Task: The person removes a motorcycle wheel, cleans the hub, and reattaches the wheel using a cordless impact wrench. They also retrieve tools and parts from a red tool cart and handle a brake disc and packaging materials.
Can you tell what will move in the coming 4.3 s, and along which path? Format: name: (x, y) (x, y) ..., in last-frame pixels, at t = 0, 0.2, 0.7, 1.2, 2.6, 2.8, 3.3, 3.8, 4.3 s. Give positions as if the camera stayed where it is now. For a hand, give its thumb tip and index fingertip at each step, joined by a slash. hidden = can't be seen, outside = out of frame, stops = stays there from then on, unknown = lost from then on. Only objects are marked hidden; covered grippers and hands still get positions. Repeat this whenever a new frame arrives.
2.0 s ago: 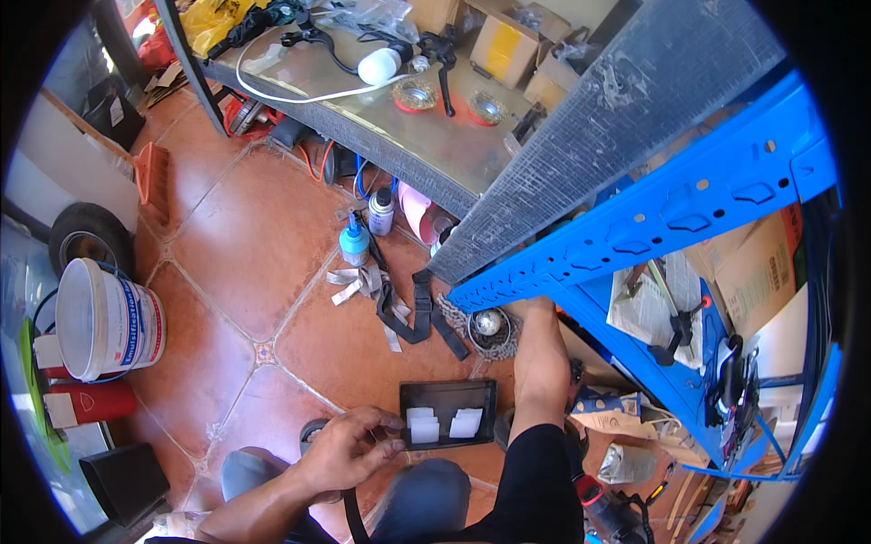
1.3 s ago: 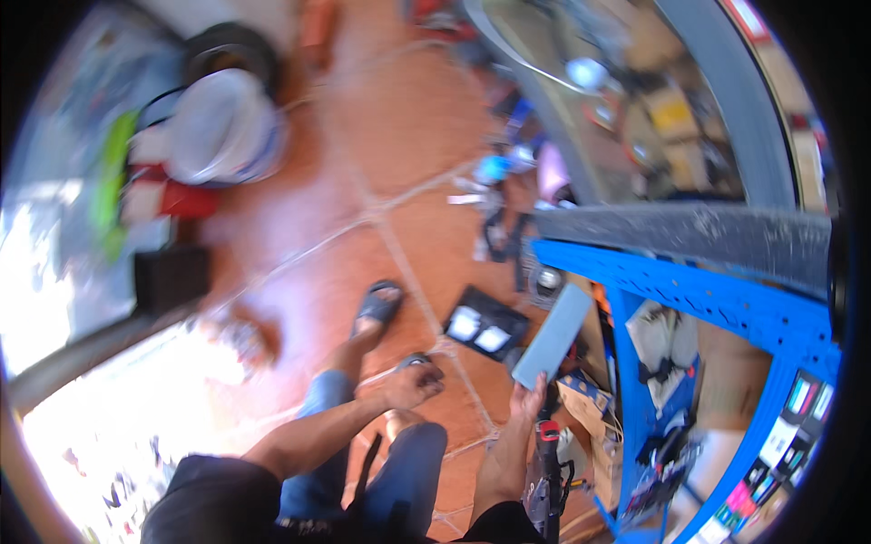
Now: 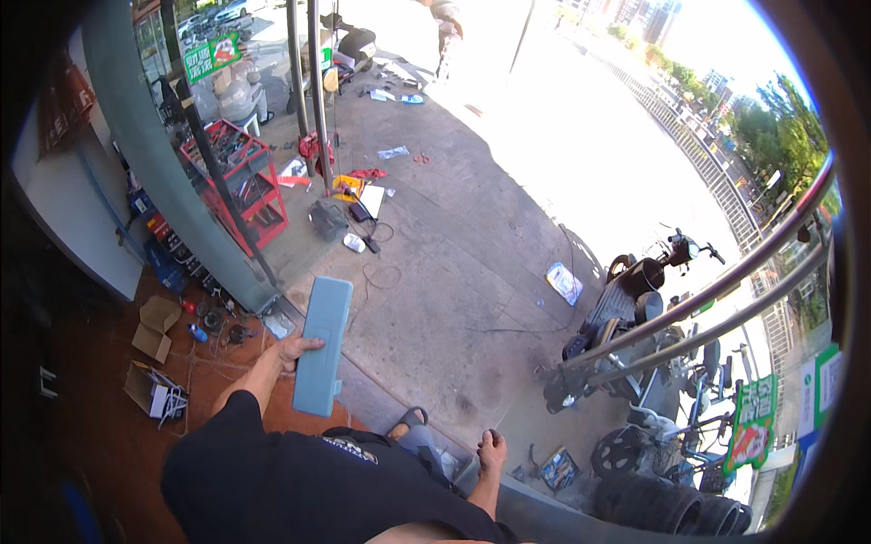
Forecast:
long grey-blue plastic case: (323, 345) (317, 327) (395, 201) (426, 142) (431, 76) (431, 70) (450, 55) (444, 50) (436, 52)
left hand: (323, 343)/(331, 343) (316, 319)/(325, 324) (394, 194)/(396, 202) (423, 134)/(422, 143) (429, 71)/(427, 79) (432, 66)/(429, 74) (449, 49)/(448, 55) (438, 58)/(437, 60) (460, 57)/(462, 58)
right hand: (485, 431)/(487, 429) (504, 345)/(505, 344) (514, 300)/(513, 305) (527, 159)/(527, 162) (491, 61)/(492, 63) (473, 64)/(473, 66) (452, 52)/(454, 58) (443, 45)/(445, 50) (435, 47)/(436, 52)

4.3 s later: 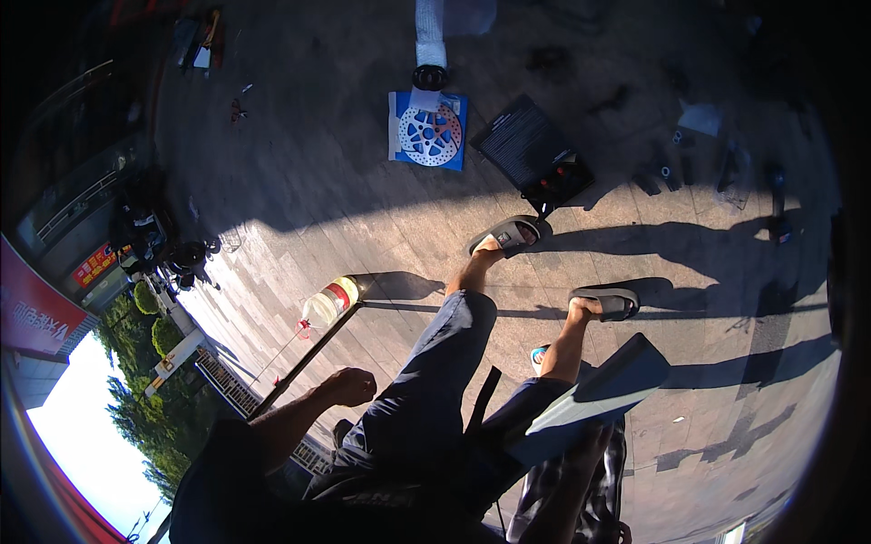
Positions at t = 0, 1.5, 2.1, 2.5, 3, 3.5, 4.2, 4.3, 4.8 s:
long grey-blue plastic case: (588, 401) (726, 240) (713, 310) (716, 311) (709, 296) (635, 129) (629, 132) (623, 129) (623, 129)
left hand: (374, 399)/(373, 396) (504, 492)/(495, 484) (594, 464)/(585, 465) (587, 466)/(575, 465) (582, 433)/(570, 430) (533, 172)/(530, 171) (448, 92)/(417, 85) (449, 86)/(416, 78) (436, 74)/(405, 73)
right hand: (601, 425)/(599, 407) (728, 242)/(725, 236) (715, 319)/(708, 305) (722, 312)/(709, 304) (710, 300)/(705, 285) (642, 126)/(639, 126) (651, 156)/(654, 145) (640, 163)/(642, 152) (623, 161)/(623, 148)

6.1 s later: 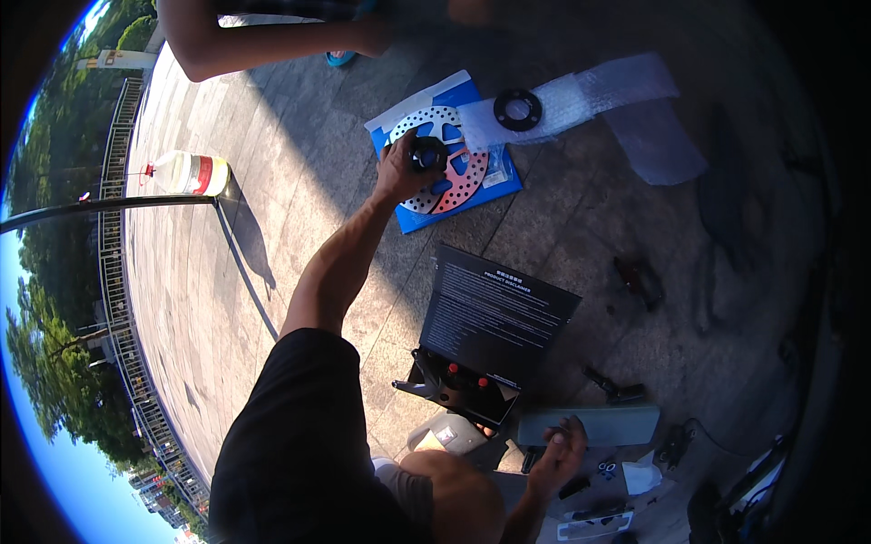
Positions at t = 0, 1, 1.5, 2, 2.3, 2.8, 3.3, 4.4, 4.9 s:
long grey-blue plastic case: (588, 426) (588, 426) (588, 426) (588, 426) (588, 426) (588, 426) (588, 426) (588, 426) (598, 411)
left hand: (438, 176)/(412, 131) (438, 176)/(419, 139) (435, 175)/(421, 138) (435, 175)/(417, 139) (436, 176)/(419, 140) (435, 177)/(420, 140) (434, 177)/(420, 140) (537, 269)/(543, 239) (558, 433)/(603, 399)

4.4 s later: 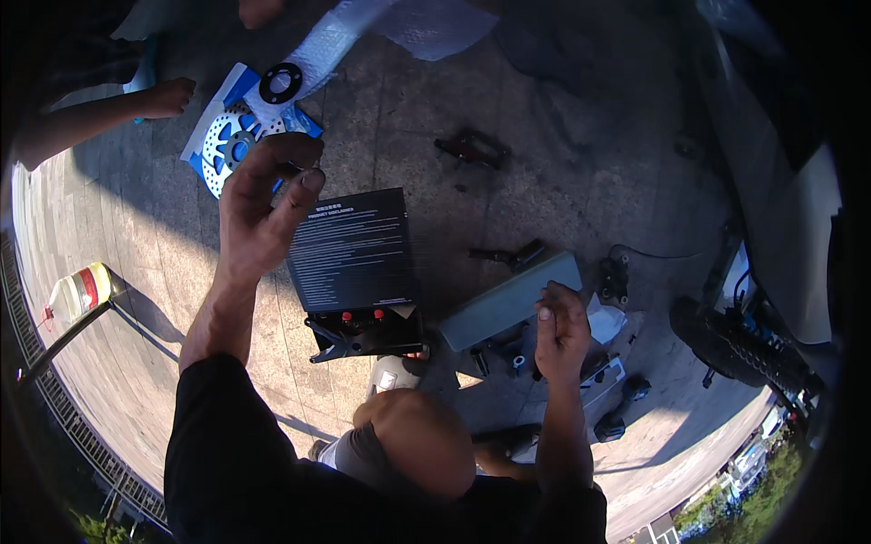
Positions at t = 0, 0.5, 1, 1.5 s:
long grey-blue plastic case: (512, 301) (511, 283) (497, 275) (507, 278)
left hand: (321, 185)/(318, 159) (490, 324)/(510, 272) (484, 311)/(501, 255) (486, 317)/(499, 259)
right hand: (544, 312)/(552, 290) (544, 318)/(546, 311) (510, 282)/(513, 279) (533, 273)/(532, 275)

